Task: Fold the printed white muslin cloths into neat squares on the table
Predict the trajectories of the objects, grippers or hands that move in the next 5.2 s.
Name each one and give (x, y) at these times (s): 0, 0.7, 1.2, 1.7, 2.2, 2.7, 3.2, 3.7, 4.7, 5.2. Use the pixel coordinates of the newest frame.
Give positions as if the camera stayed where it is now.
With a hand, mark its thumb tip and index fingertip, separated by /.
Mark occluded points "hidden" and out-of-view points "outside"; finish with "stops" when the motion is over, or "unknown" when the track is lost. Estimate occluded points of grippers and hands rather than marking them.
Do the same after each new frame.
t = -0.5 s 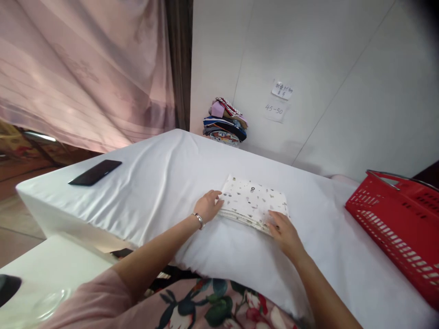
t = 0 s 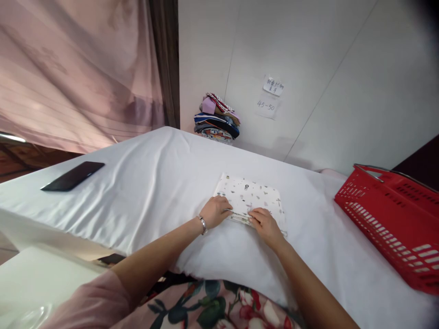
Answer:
right hand: (252, 218)/(247, 215) (253, 215)/(248, 215) (253, 218)/(247, 213) (252, 218)/(246, 212) (255, 219)/(248, 216) (255, 220)/(248, 217) (280, 230)/(272, 224) (293, 229)/(289, 230) (282, 226)/(288, 234) (281, 228)/(286, 233)

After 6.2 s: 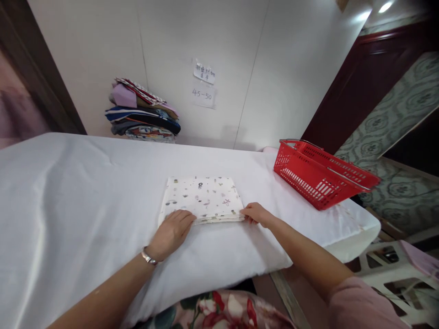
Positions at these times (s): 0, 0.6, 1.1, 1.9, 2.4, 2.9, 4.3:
folded printed white muslin cloth: (202, 199) (202, 199) (202, 199) (204, 201) (207, 205) (209, 205) (189, 174)
left hand: (192, 224)/(196, 219) (191, 223)/(196, 219) (191, 223)/(196, 220) (190, 224)/(196, 223) (166, 215)/(165, 219) (175, 216)/(167, 209) (158, 183)/(153, 178)
right hand: (241, 212)/(245, 215) (241, 210)/(244, 209) (240, 214)/(243, 215) (241, 210)/(244, 208) (243, 212)/(243, 208) (240, 210)/(243, 202) (216, 179)/(217, 175)

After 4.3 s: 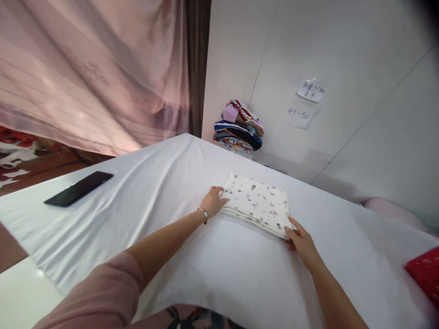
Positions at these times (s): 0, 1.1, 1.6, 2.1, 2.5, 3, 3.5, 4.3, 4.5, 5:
left hand: (226, 199)/(224, 191) (233, 208)/(235, 209) (234, 207)/(236, 209) (233, 209)/(235, 212) (238, 209)/(241, 211) (235, 210)/(240, 212) (233, 210)/(241, 211) (231, 210)/(238, 212) (235, 210)/(242, 212) (245, 212)/(244, 216)
right hand: (286, 227)/(289, 219) (253, 216)/(249, 214) (254, 215)/(251, 216) (254, 218)/(250, 218) (254, 218)/(251, 218) (257, 219)/(251, 215) (272, 223)/(264, 220) (278, 230)/(272, 227) (279, 232)/(272, 229) (279, 223)/(271, 224)

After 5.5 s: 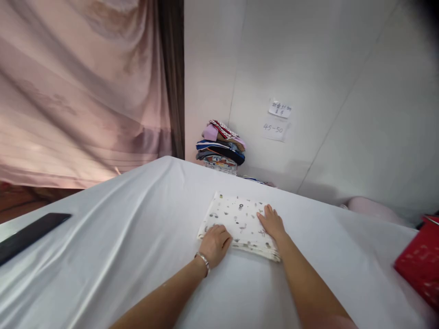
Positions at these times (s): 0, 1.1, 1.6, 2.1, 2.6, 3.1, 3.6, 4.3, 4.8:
folded printed white muslin cloth: (242, 224) (240, 225) (240, 225) (240, 225) (235, 254) stops
left hand: (231, 236)/(230, 242) (221, 216)/(218, 206) unknown

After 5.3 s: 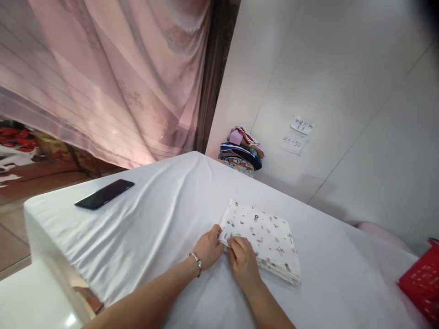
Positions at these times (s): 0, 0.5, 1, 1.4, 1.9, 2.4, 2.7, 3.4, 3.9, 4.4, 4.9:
left hand: (218, 244)/(222, 235) (220, 244)/(228, 229) (219, 242)/(226, 233) (226, 242)/(227, 234) (223, 238)/(226, 235) (222, 239)/(226, 235) (222, 240)/(226, 235) (220, 240)/(226, 236) (220, 240)/(225, 235) (222, 237)/(225, 234) (228, 235)/(222, 222)
right hand: (232, 248)/(225, 242) (232, 248)/(225, 241) (285, 270)/(277, 263) (289, 273)/(284, 266) (275, 243)/(270, 237) (272, 231)/(277, 224) (273, 228)/(278, 222) (226, 212)/(232, 204) (227, 223)/(229, 213) (296, 281)/(298, 264) (295, 258)/(300, 254)

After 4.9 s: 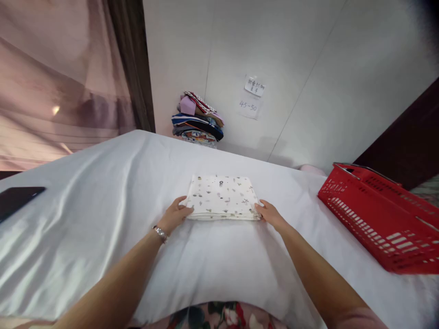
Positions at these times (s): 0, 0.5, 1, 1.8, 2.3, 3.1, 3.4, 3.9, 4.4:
folded printed white muslin cloth: (222, 197) (221, 198) (221, 198) (225, 199) (232, 216) (219, 219) stops
left hand: (194, 207)/(188, 198) (191, 209)/(187, 199) (189, 211)/(189, 201) (183, 212)/(192, 204) (194, 167)/(198, 172) (201, 182)/(195, 177) (210, 186)/(210, 185) stops
right hand: (256, 204)/(259, 200) (252, 203)/(253, 205) (258, 207)/(261, 198) (262, 209)/(257, 203) (288, 194)/(284, 188) (252, 190)/(252, 187) (251, 194)/(250, 189) (253, 196)/(252, 197) (251, 192)/(250, 191)

